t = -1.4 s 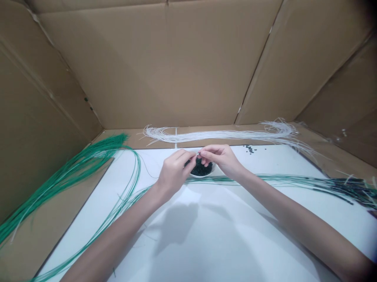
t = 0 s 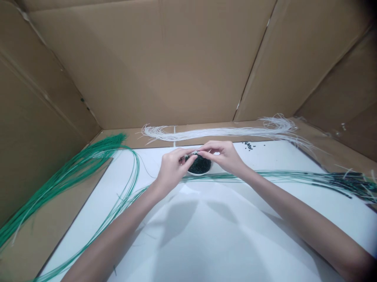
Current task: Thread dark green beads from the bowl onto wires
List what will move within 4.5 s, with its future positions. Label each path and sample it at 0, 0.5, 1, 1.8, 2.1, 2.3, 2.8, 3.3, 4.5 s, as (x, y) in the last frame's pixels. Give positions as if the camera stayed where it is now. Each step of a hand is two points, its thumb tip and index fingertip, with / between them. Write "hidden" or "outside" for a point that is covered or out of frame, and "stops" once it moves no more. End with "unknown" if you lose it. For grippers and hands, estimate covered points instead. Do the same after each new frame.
thin green wire: (193, 154) (192, 159) (186, 156) (190, 156) stops
left hand: (193, 157)/(195, 152) (194, 162)/(194, 157) (186, 159)/(189, 156) (190, 157)/(189, 159) stops
right hand: (201, 153)/(198, 154) (198, 160)/(195, 161) (199, 169)/(195, 167) (200, 160)/(198, 159) (200, 159)/(199, 157) (201, 158)/(198, 156) stops

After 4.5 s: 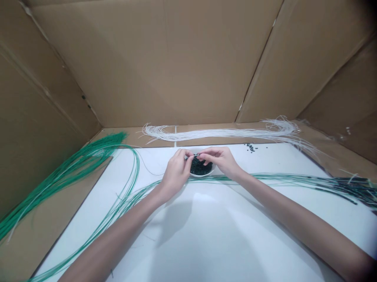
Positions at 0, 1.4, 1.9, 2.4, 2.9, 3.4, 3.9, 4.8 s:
left hand: (191, 157)/(193, 159) (192, 158)/(193, 160) (192, 159)/(194, 161) (194, 160)/(196, 161) (196, 163)/(196, 157) (197, 165)/(195, 163) (194, 159)/(193, 157) (194, 159)/(196, 159)
right hand: (201, 156)/(198, 156) (201, 158)/(197, 156) (201, 157)/(199, 157) (200, 160)/(197, 161) (200, 159)/(197, 160) (198, 161)/(195, 164) (203, 154)/(198, 149) (203, 155)/(201, 153)

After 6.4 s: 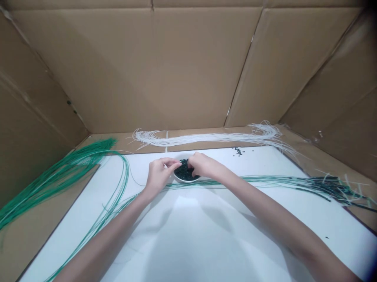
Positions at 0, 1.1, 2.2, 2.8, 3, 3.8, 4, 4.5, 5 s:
thin green wire: (180, 163) (185, 165) stops
left hand: (180, 163)/(178, 164) (185, 167)/(187, 168) (184, 169)/(186, 169) (183, 169)/(185, 170) (184, 169)/(185, 170) (185, 170)/(186, 170) (185, 170)/(186, 170) (185, 168)/(185, 169) (185, 167)/(186, 168)
right hand: (195, 173)/(190, 172) (192, 167)/(188, 163) (191, 167)/(187, 165) (193, 166)/(188, 166) (192, 167)/(188, 167) (191, 168)/(186, 168) (190, 169)/(185, 168) (190, 167)/(188, 167) (190, 167)/(188, 166)

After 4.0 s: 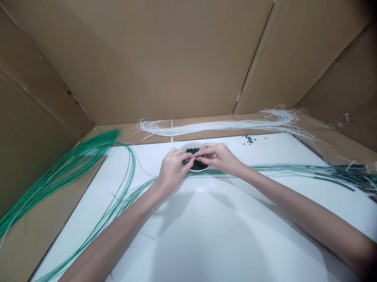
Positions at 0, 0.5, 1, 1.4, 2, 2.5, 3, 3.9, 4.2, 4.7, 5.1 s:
thin green wire: (194, 157) (194, 155) (194, 155) (194, 155) (194, 155) (194, 155) (191, 157) (194, 156) (193, 152) stops
left hand: (193, 160)/(194, 160) (192, 157)/(193, 158) (193, 156)/(194, 158) (193, 157)/(194, 157) (193, 157)/(195, 158) (194, 157)/(196, 157) (197, 164)/(197, 152) (195, 159)/(195, 155) (193, 155)/(192, 155) stops
right hand: (198, 158)/(193, 158) (198, 157)/(196, 156) (199, 156)/(196, 156) (199, 156)/(196, 156) (199, 156)/(196, 155) (200, 156)/(197, 155) (200, 156)/(197, 157) (199, 154)/(198, 155) (200, 154)/(197, 150) (204, 148)/(201, 146) (204, 151)/(202, 146)

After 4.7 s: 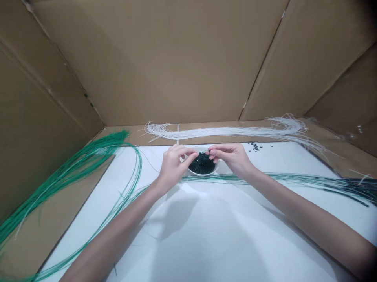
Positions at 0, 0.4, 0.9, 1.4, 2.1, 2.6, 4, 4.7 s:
thin green wire: (198, 154) (198, 155) (199, 155) (199, 156) (200, 157) (201, 157) (198, 161) (201, 158)
left hand: (198, 155)/(198, 157) (198, 157)/(199, 159) (198, 157)/(199, 160) (198, 158)/(199, 160) (199, 159)/(200, 161) (199, 159)/(201, 161) (190, 141)/(202, 159) (198, 161)/(198, 164)
right hand: (211, 153)/(208, 151) (211, 155)/(209, 151) (211, 156)/(209, 152) (210, 156)/(209, 153) (209, 157)/(206, 157) (209, 158)/(206, 157) stops

